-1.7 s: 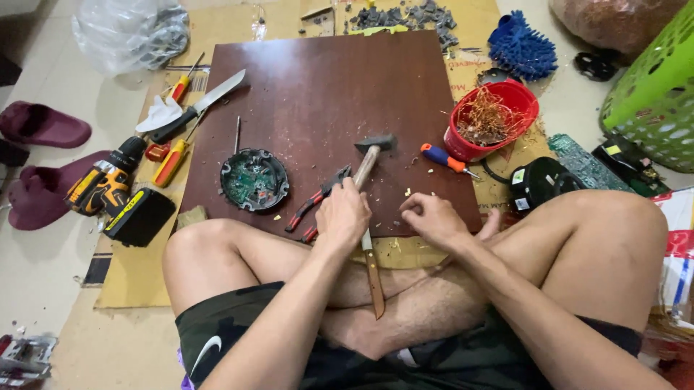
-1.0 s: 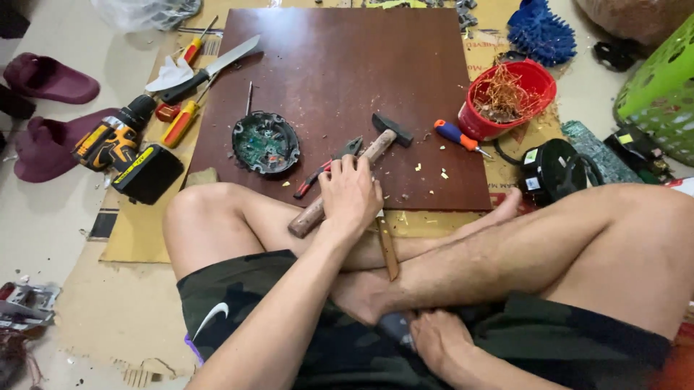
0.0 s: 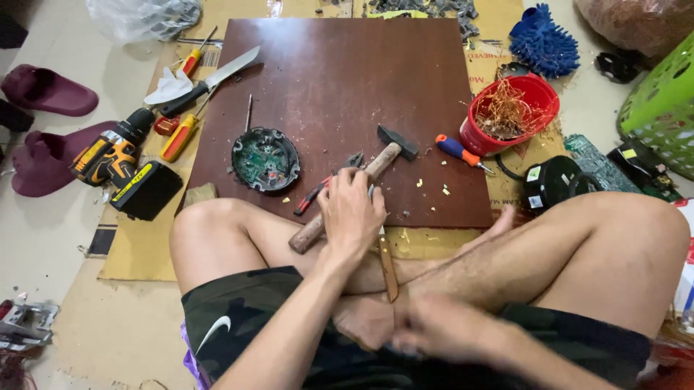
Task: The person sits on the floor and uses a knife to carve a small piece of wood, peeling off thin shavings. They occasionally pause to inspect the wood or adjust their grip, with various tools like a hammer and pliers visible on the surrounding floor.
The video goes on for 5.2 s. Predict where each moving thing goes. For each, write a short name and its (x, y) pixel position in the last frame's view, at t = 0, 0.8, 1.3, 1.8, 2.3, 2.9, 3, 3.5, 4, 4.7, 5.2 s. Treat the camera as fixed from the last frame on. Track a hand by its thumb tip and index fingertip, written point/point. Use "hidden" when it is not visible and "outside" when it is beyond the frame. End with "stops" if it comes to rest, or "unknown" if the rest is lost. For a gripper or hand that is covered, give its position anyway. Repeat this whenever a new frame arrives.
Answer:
tiny copper-wound component: hidden (395, 207) (390, 213) (389, 216) (393, 218) (392, 213) (389, 212) (389, 217) (392, 218) (383, 213) (386, 219)
left hand: (376, 190)/(368, 186) (397, 218)/(395, 204) (394, 223)/(392, 204) (395, 226)/(393, 206) (394, 213)/(394, 208) (388, 209)/(394, 211) (385, 208)/(392, 211) (388, 210)/(396, 213) (392, 208)/(397, 221) (380, 200)/(391, 219) (385, 211)/(392, 220)
right hand: (398, 342)/(402, 342) (403, 206)/(399, 203) (398, 216)/(394, 200) (395, 220)/(396, 218) (399, 218)/(401, 217) (400, 214)/(403, 207) (396, 218)/(396, 204) (395, 221)/(397, 222) (397, 224)/(400, 227) (395, 220)/(391, 210) (394, 220)/(391, 213)

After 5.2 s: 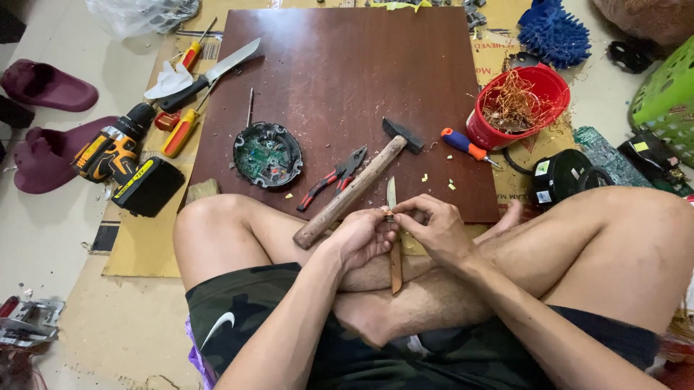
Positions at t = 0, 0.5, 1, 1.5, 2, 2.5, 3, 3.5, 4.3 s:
left hand: (389, 206)/(396, 215) (390, 206)/(396, 215) (396, 202)/(400, 213) (389, 206)/(397, 205) (388, 208)/(391, 202) stops

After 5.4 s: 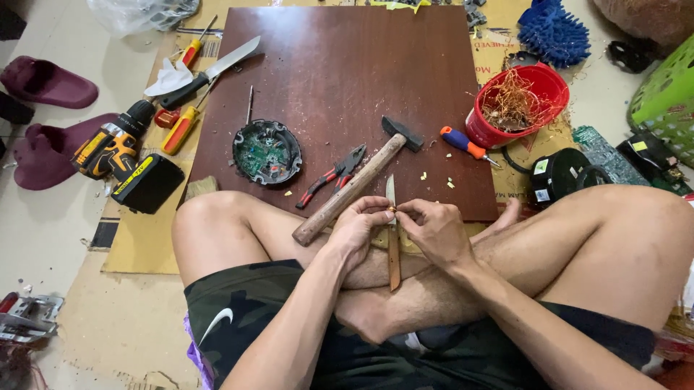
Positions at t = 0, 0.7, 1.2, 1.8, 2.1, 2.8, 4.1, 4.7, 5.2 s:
left hand: (397, 217)/(389, 200) (398, 218)/(389, 200) (399, 223)/(393, 205) (397, 217)/(392, 202) (400, 219)/(394, 202) (396, 211)/(394, 202) (391, 209)/(399, 209) (393, 207)/(399, 216) (395, 206)/(396, 207)

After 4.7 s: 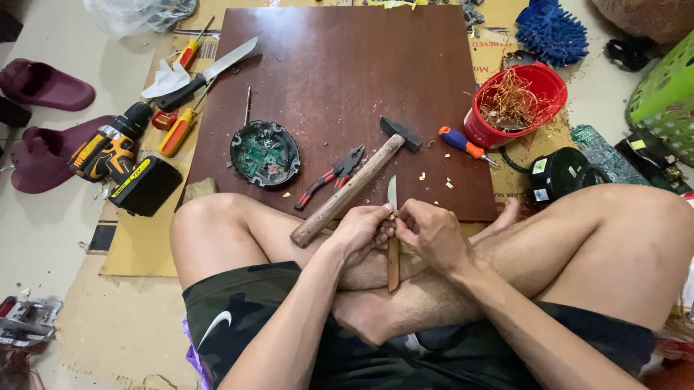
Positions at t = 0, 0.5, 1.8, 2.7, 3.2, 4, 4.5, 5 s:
small knife with wooden handle: (393, 238) (393, 238) (379, 257) (388, 270) (384, 271) (383, 275) (372, 268) (368, 206)
tiny copper-wound component: (394, 216) (395, 214) (420, 187) (416, 194) (412, 197) (411, 201) (411, 199) (397, 209)
left hand: (392, 207)/(397, 216) (393, 206)/(395, 207) (399, 213)/(401, 217) (407, 210)/(413, 227) (401, 216)/(408, 222) (403, 211)/(409, 224) (400, 206)/(404, 221) (388, 164)/(393, 179)
right hand: (394, 221)/(400, 222) (401, 218)/(403, 215) (419, 192)/(420, 181) (416, 199)/(415, 189) (411, 204)/(411, 194) (412, 207)/(412, 197) (412, 207)/(411, 196) (397, 218)/(394, 206)

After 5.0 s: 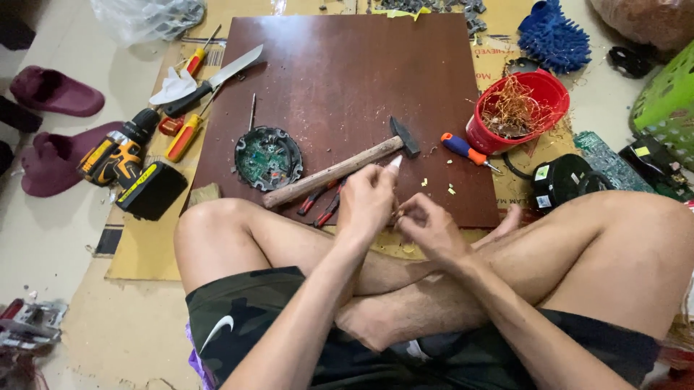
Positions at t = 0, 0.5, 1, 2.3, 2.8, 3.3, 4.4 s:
small knife with wooden handle: (370, 211) (370, 227) (375, 232) (370, 256) (380, 247) (378, 250) (380, 261)
tiny copper-wound component: (399, 214) (403, 207) (403, 217) (395, 204) (409, 196) (410, 204) (409, 214)
left hand: (390, 169)/(395, 184) (402, 215)/(401, 201) (397, 220)/(397, 212) (392, 208)/(389, 203) (406, 201)/(403, 193) (407, 206)/(405, 201) (408, 210)/(408, 211)
right hand: (399, 223)/(396, 211) (407, 211)/(409, 201) (405, 214)/(405, 214) (438, 184)/(435, 187) (515, 137)/(527, 126) (422, 212)/(417, 197) (426, 203)/(425, 218)

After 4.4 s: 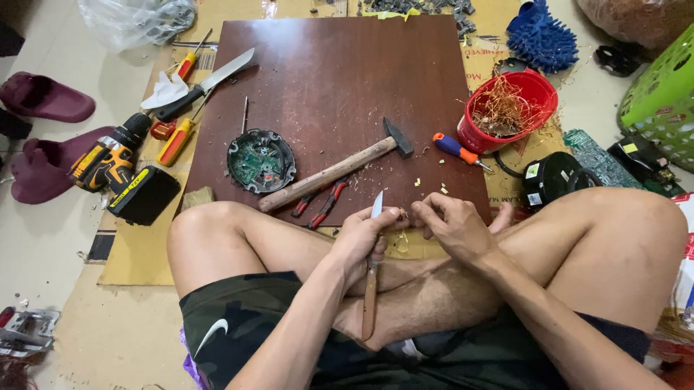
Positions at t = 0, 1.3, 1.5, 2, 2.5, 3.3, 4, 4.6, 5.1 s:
small knife with wooden handle: (373, 262) (378, 268) (385, 268) (400, 265) (389, 256) (393, 252) (388, 265) (385, 270) (382, 268)
tiny copper-wound component: (401, 214) (407, 224) (410, 222) (416, 217) (400, 203) (410, 197) (413, 214) (421, 204) (424, 201)
left hand: (399, 210)/(400, 211) (405, 212)/(401, 220) (406, 214)/(405, 218) (415, 210)/(414, 220) (396, 196)/(398, 206) (403, 191)/(405, 198) (415, 199)/(411, 224) (412, 210)/(419, 224) (412, 211)/(419, 225)
right hand: (418, 203)/(417, 218) (410, 224)/(415, 222) (413, 220)/(418, 220) (424, 214)/(428, 215) (436, 207)/(437, 207) (520, 118)/(530, 101) (400, 219)/(396, 205) (422, 204)/(415, 189) (426, 204)/(422, 191)

